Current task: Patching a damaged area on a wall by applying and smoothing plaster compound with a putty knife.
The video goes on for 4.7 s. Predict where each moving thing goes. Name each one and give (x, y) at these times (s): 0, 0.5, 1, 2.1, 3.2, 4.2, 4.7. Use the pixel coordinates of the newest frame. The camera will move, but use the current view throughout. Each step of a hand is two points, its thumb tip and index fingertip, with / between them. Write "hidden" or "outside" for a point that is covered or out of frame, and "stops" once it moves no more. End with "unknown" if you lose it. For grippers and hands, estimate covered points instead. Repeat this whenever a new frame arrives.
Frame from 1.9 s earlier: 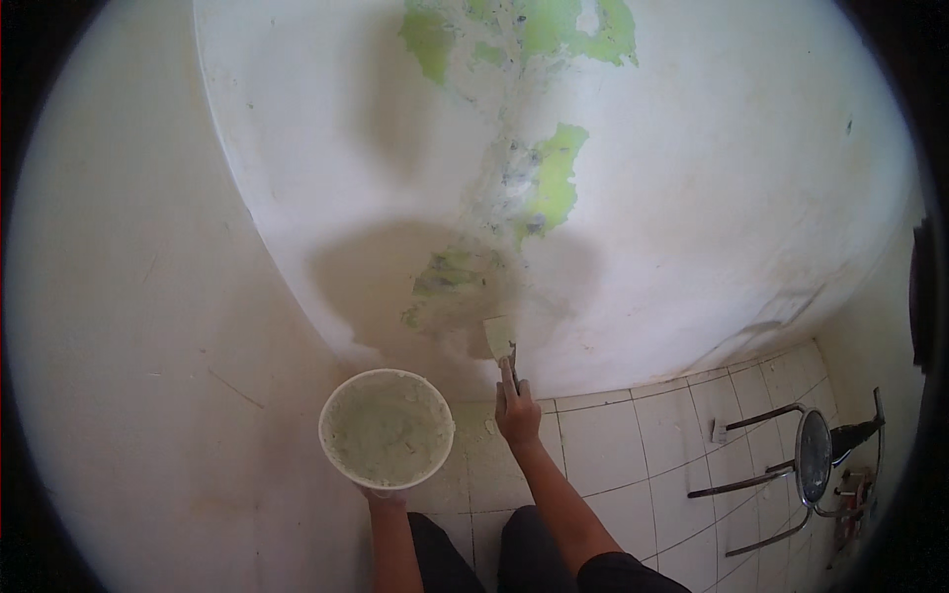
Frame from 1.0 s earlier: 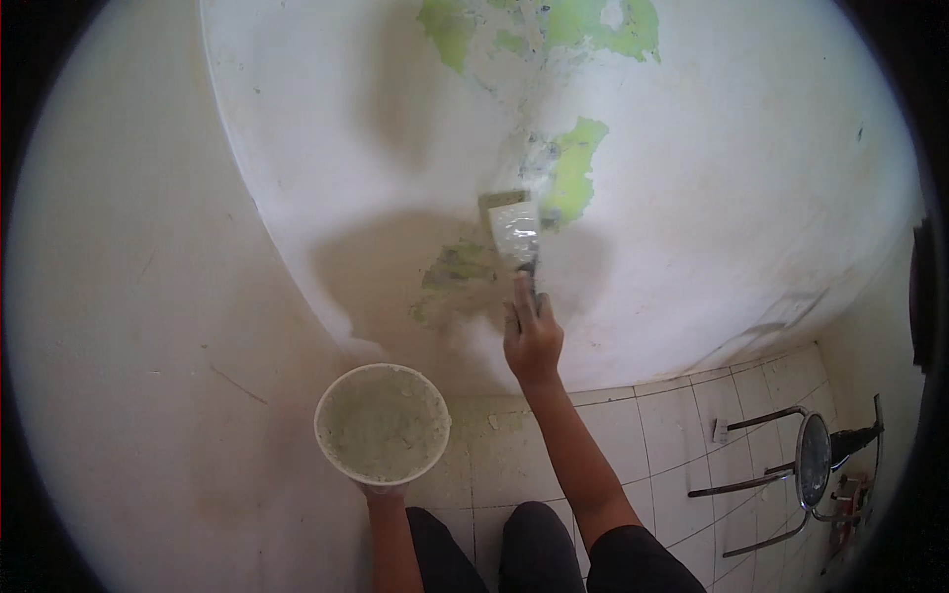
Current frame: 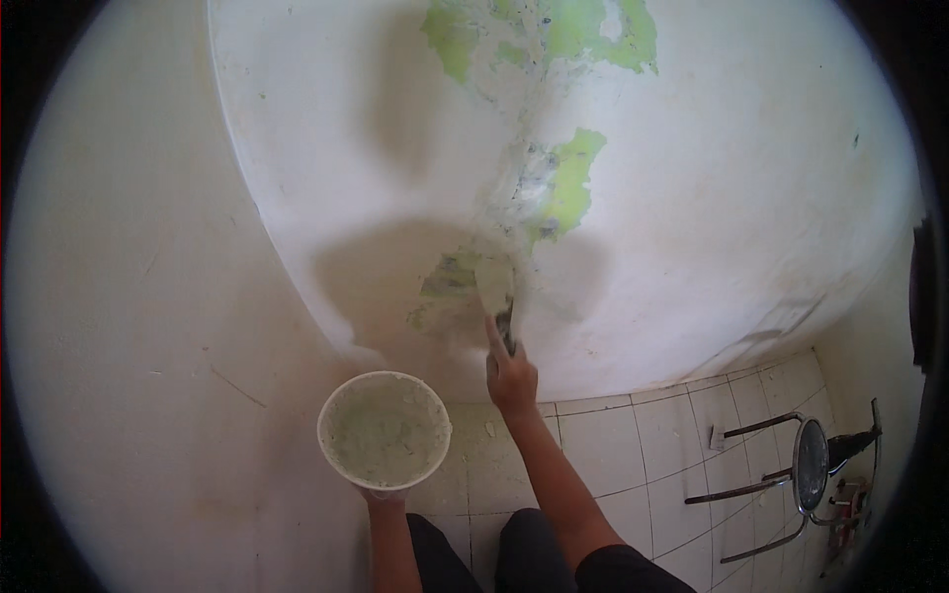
putty knife with dark handle: (501, 308) (500, 288) (504, 376) (545, 186) (468, 1) (546, 69) (540, 282)
right hand: (494, 354)/(489, 318) (483, 333)/(527, 294) (501, 402)/(517, 390) (526, 229)/(554, 220) (484, 65)/outside (550, 131)/(562, 52) (534, 326)/(543, 283)

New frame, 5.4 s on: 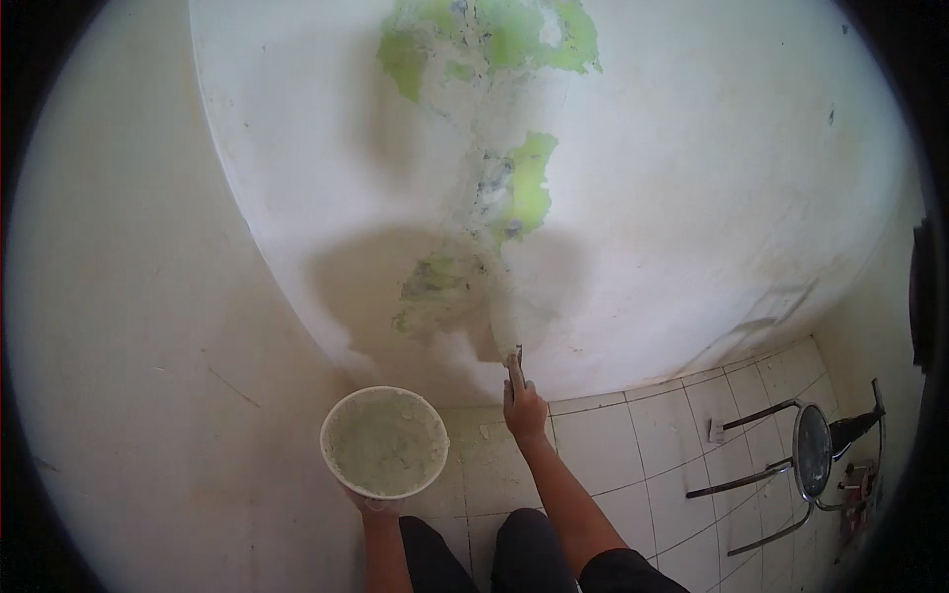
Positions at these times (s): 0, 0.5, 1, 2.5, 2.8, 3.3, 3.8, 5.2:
white plaster tub: (384, 443) (387, 441) (373, 444) (386, 421) (426, 402) (462, 398) (448, 398) (442, 406)
putty knife with dark handle: (512, 356) (504, 351) (491, 340) (509, 305) (514, 277) (536, 230) (539, 250) (540, 292)
left hand: (348, 485)/(350, 439) (350, 479)/(354, 437) (342, 490)/(342, 442) (347, 451)/(362, 414) (369, 419)/(399, 388) (404, 407)/(432, 382) (393, 417)/(418, 384) (382, 421)/(407, 394)
right hand: (507, 384)/(515, 355) (500, 385)/(506, 352) (485, 369)/(493, 339) (511, 347)/(536, 322) (546, 295)/(555, 278) (571, 230)/(582, 233) (574, 248)/(596, 248) (570, 304)/(580, 317)

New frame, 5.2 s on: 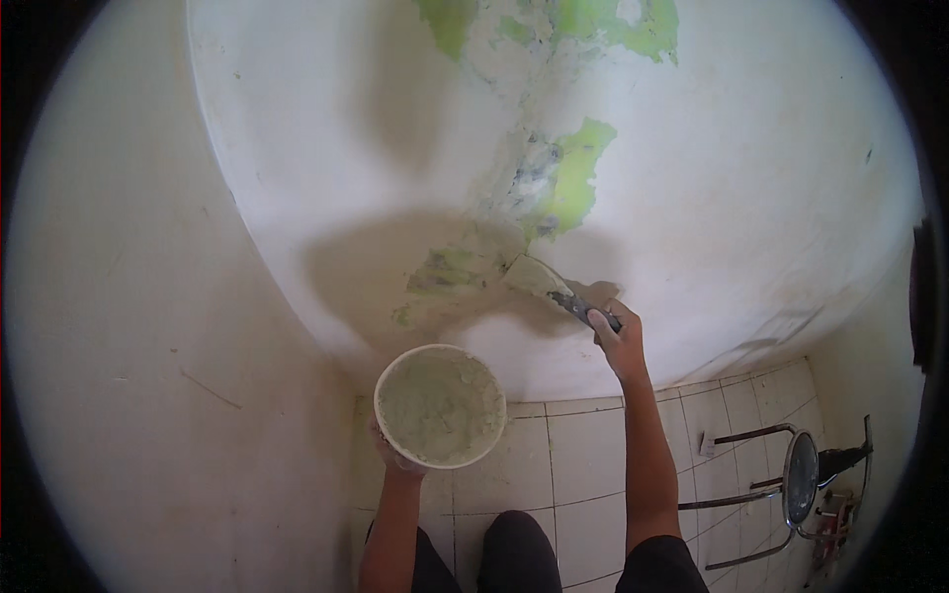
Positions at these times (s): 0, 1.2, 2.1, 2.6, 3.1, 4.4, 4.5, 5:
white plaster tub: (440, 406) (428, 408) (425, 413) (423, 412) (421, 412) (422, 443) stops
putty knife with dark handle: (559, 295) (583, 310) (595, 317) (528, 289) (576, 354) (488, 351) (475, 345) (468, 335)
left hand: (375, 419)/(403, 391) (366, 423)/(391, 394) (369, 439)/(386, 399) unknown
right hand: (590, 312)/(599, 326) (614, 334)/(613, 353) (618, 344)/(618, 363) (551, 306)/(559, 326) (604, 376)/(603, 395) (539, 346)/(543, 352) (535, 328)/(539, 338) (522, 316)/(527, 323)

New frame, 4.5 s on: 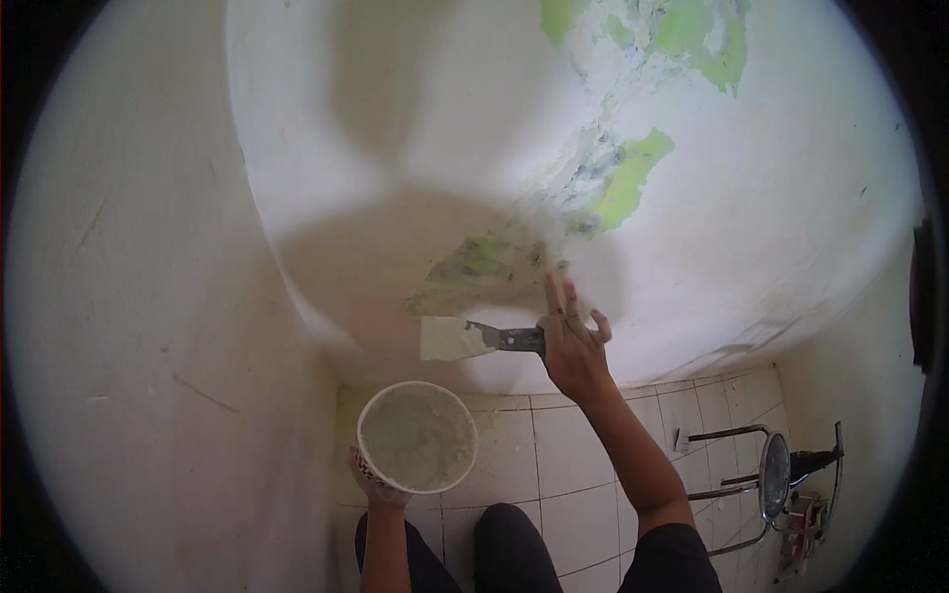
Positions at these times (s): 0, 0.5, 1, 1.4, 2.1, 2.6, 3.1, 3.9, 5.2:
white plaster tub: (417, 437) (424, 434) (425, 438) (428, 437) (429, 439) (430, 436) (433, 443) (436, 462) (507, 290)
putty knife with dark handle: (486, 338) (478, 328) (479, 323) (483, 324) (483, 330) (484, 343) (547, 414) (566, 467) (680, 268)
left hand: (345, 448)/(378, 418) (356, 450)/(387, 419) (356, 449)/(387, 422) (359, 451)/(392, 420) (360, 447)/(393, 418) (362, 448)/(395, 418) (363, 450)/(398, 422) (361, 471)/(400, 435) (356, 309)/(420, 261)
right hand: (550, 323)/(553, 333) (536, 310)/(539, 317) (538, 305)/(538, 310) (543, 307)/(543, 315) (542, 316)/(541, 309) (537, 338)/(533, 298) (560, 444)/(573, 437) (581, 494)/(586, 500) (735, 297)/(730, 247)

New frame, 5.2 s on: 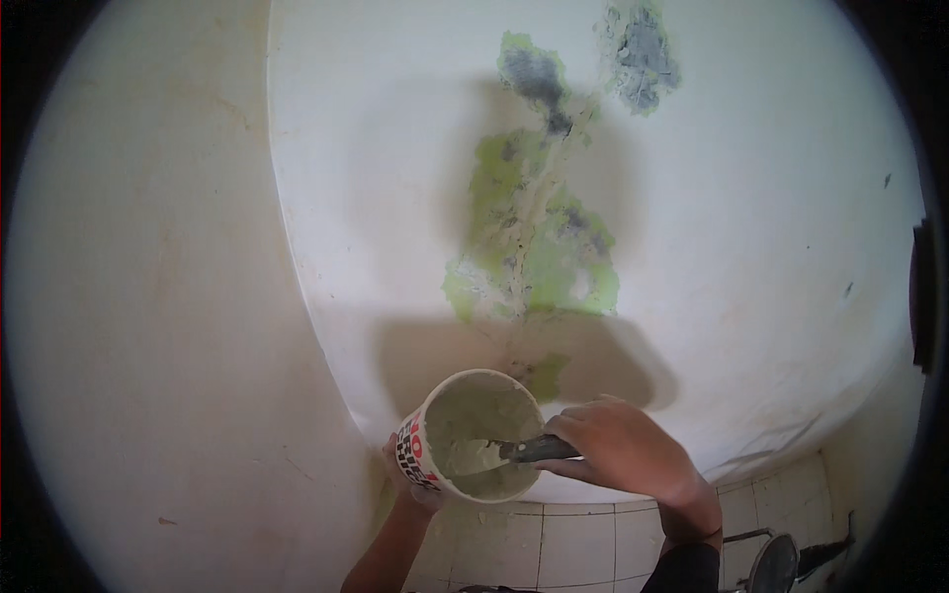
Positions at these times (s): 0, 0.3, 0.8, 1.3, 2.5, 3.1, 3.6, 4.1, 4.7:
white plaster tub: (474, 436) (484, 460) (470, 486) (443, 452) (457, 425) (448, 426) (440, 427) (424, 434) (402, 435)
putty knife with dark handle: (506, 452) (491, 474) (475, 491) (506, 446) (574, 293) (578, 295) (598, 340) (605, 340) (542, 329)
left hand: (387, 437)/(427, 414) (395, 445)/(438, 427) (370, 450)/(416, 428) (359, 441)/(397, 420) (379, 440)/(414, 416) (373, 438)/(410, 414) (370, 449)/(397, 421) (371, 460)/(391, 432) (342, 455)/(372, 424)
right hand: (544, 469)/(560, 439) (512, 494)/(533, 466) (494, 514)/(518, 497) (541, 466)/(563, 450) (604, 306)/(627, 315) (604, 306)/(627, 322) (626, 349)/(639, 355) (621, 351)/(629, 361) (555, 346)/(550, 359)

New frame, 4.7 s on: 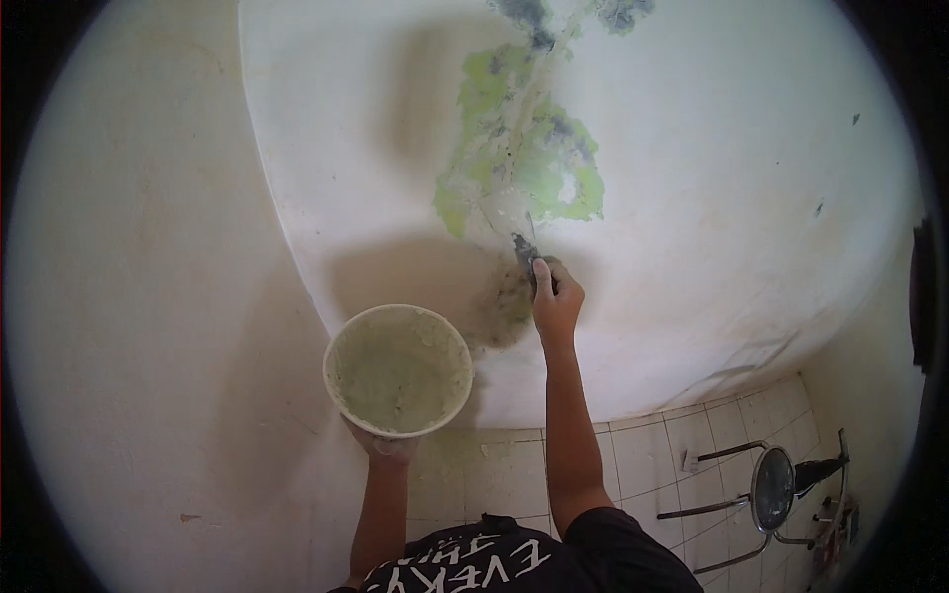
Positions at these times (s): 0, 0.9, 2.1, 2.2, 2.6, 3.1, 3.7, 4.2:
white plaster tub: (399, 372) (385, 372) (382, 372) (378, 372) (371, 376) (386, 370) (363, 378) (376, 376)
putty knife with dark handle: (522, 243) (519, 254) (519, 305) (517, 260) (509, 310) (509, 276) (530, 323) (542, 251)
left hand: (343, 405)/(367, 368) (333, 405)/(361, 370) (325, 406)/(355, 372) (326, 408)/(356, 373) (320, 411)/(346, 376) (332, 407)/(360, 374) (316, 415)/(344, 379) (323, 412)/(347, 376)
right hand: (537, 258)/(533, 272) (527, 272)/(517, 290) (523, 324)/(513, 344) (529, 283)/(518, 310) (518, 322)/(507, 342) (520, 299)/(515, 322) (526, 348)/(514, 351) (530, 296)/(546, 267)

